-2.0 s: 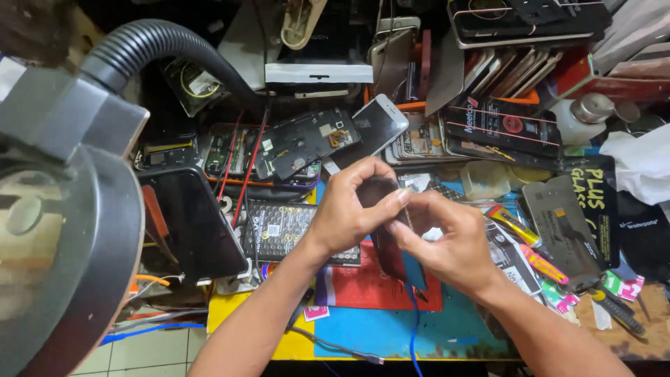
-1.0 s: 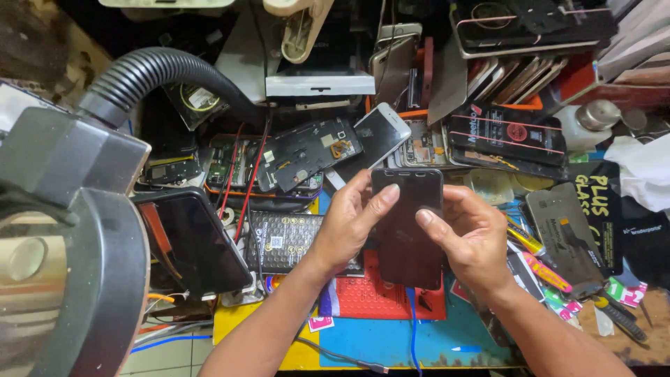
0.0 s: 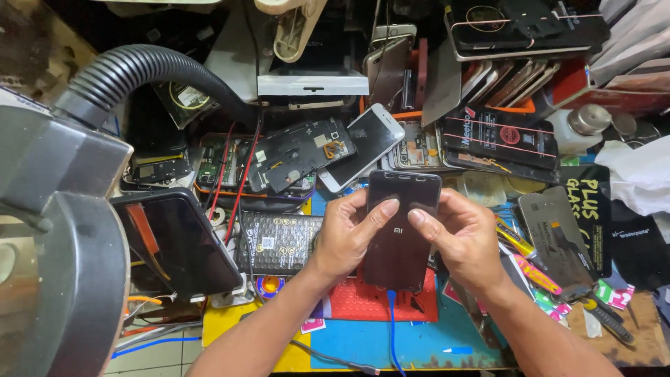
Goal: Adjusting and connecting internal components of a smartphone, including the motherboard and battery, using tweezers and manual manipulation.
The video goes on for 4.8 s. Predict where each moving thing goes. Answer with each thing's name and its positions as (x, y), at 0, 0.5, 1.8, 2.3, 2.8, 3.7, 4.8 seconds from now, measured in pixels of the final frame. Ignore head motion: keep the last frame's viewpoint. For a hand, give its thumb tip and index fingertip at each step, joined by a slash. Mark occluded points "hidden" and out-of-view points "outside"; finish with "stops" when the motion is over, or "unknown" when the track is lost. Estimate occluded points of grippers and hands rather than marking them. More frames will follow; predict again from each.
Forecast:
black Mi smartphone with blue cable attached: (400, 230) (396, 226) (379, 239) (390, 228) (389, 230) (386, 229) (383, 231)
left hand: (398, 199)/(400, 207) (395, 192)/(399, 208) (375, 188)/(392, 206) (378, 186)/(385, 198) (383, 192)/(383, 203) (367, 190)/(374, 207) (362, 194)/(366, 212)
right hand: (413, 210)/(410, 198) (412, 207)/(408, 192) (399, 234)/(399, 206) (409, 212)/(397, 198) (414, 214)/(407, 205) (411, 214)/(404, 206) (402, 214)/(395, 208)

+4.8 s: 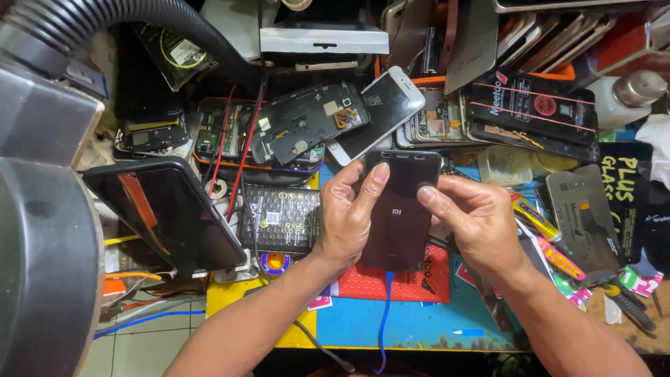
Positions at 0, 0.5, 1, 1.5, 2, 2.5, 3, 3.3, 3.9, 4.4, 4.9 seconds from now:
black Mi smartphone with blue cable attached: (398, 210) (399, 211) (428, 190) (409, 208) (381, 195) (386, 198) stops
left hand: (377, 169)/(381, 189) (382, 173)/(380, 194) (418, 202)/(416, 200) (393, 177)/(385, 203) (364, 160)/(343, 198) (370, 166)/(362, 199) (372, 168)/(370, 197) (372, 168)/(376, 192) (372, 169)/(379, 189) (374, 168)/(366, 200) (375, 168)/(366, 200)
right hand: (421, 192)/(412, 185) (425, 191)/(415, 185) (459, 166)/(450, 169) (437, 185)/(427, 192) (388, 252)/(398, 166) (411, 211)/(411, 185) (406, 214)/(405, 189) (406, 215)/(402, 187) stops

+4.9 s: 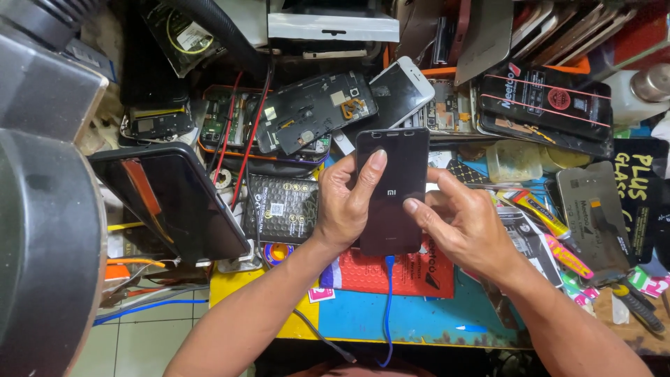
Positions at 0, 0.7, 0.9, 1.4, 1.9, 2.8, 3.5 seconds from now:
left hand: (382, 156)/(372, 189) (379, 157)/(385, 180) (380, 158)/(369, 190) (380, 157)/(376, 186) (379, 157)/(375, 187) (380, 157)/(369, 190) (385, 162)/(381, 194)
right hand: (409, 205)/(407, 174) (410, 205)/(407, 175) (410, 205)/(408, 175) (409, 205)/(408, 174) (410, 206)/(407, 174) (410, 205)/(409, 174) (431, 188)/(417, 190)

